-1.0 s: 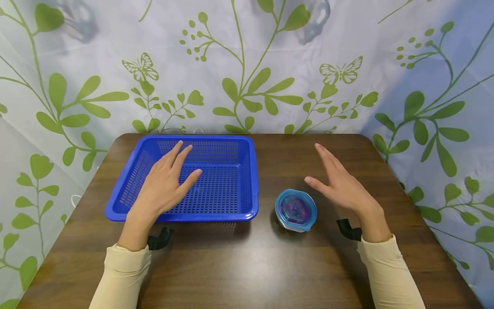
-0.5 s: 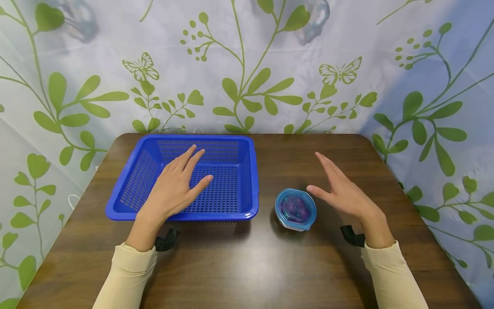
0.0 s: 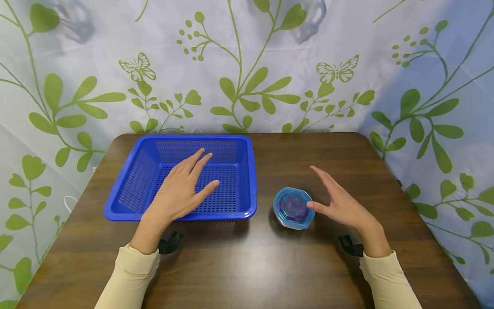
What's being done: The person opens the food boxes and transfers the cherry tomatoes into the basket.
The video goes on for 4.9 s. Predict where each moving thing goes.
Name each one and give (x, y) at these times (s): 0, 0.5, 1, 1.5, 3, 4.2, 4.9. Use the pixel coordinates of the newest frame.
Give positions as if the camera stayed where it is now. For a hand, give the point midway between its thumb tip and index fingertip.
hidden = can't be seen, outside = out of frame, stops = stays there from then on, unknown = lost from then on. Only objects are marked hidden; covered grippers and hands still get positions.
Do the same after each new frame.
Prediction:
left hand: (217, 168) (237, 176) (262, 186) (280, 199) (315, 221) (312, 227) (313, 227)
right hand: (314, 186) (310, 198) (307, 205) (304, 209) stops

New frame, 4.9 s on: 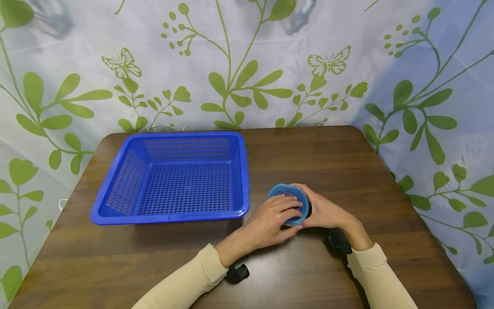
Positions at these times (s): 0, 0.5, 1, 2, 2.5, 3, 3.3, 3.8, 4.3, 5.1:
left hand: (306, 224) (306, 224) (306, 223) (306, 223) (305, 223) (303, 221) (302, 220) (302, 218) (301, 215) (300, 211)

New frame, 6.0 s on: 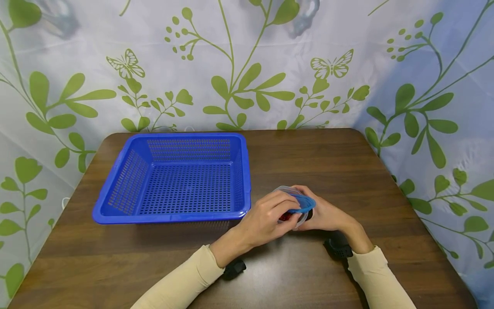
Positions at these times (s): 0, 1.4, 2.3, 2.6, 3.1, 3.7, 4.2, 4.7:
translucent blue lid: (295, 203) (291, 212) (279, 228) (278, 232) (273, 235) (266, 241) (258, 242) (258, 246)
left hand: (303, 213) (296, 226) (283, 243) (283, 250) (276, 255) (271, 262) (265, 262) (265, 266)

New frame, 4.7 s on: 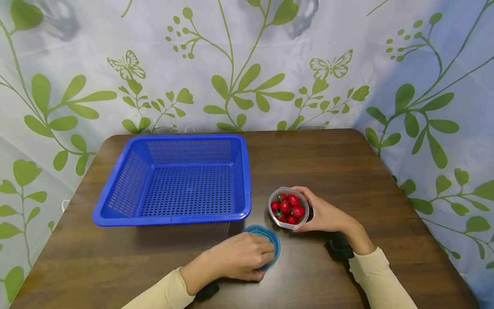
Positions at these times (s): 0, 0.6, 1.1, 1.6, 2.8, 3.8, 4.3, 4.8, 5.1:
left hand: (266, 267) (272, 278) (278, 272) (281, 264) (293, 235) (303, 217) (306, 213) stops

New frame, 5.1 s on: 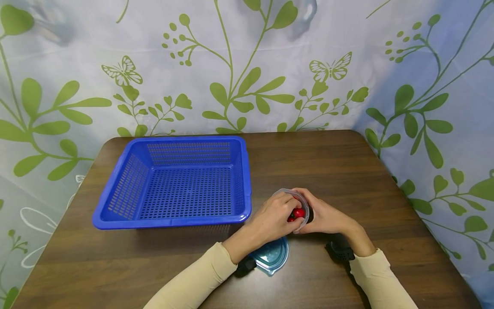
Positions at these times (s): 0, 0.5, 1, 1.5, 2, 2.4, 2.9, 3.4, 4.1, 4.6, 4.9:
red cherry tomato: (299, 212) (299, 212) (303, 210) (303, 206) (292, 198) (284, 192) (266, 179) (255, 173) (242, 171) (238, 173) (237, 175)
left hand: (304, 214) (304, 214) (307, 212) (307, 208) (298, 200) (288, 194) (270, 182) (258, 175) (245, 172) (242, 175) (241, 177)

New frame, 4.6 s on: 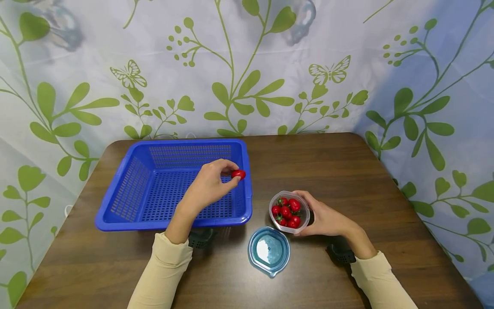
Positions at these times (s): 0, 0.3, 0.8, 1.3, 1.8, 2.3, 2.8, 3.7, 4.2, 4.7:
red cherry tomato: (239, 174) (237, 177) (233, 182) (206, 213) stops
left hand: (242, 176) (241, 179) (238, 184) (237, 185) (241, 180) (253, 181) (272, 190) (288, 204) (294, 207) (297, 212)

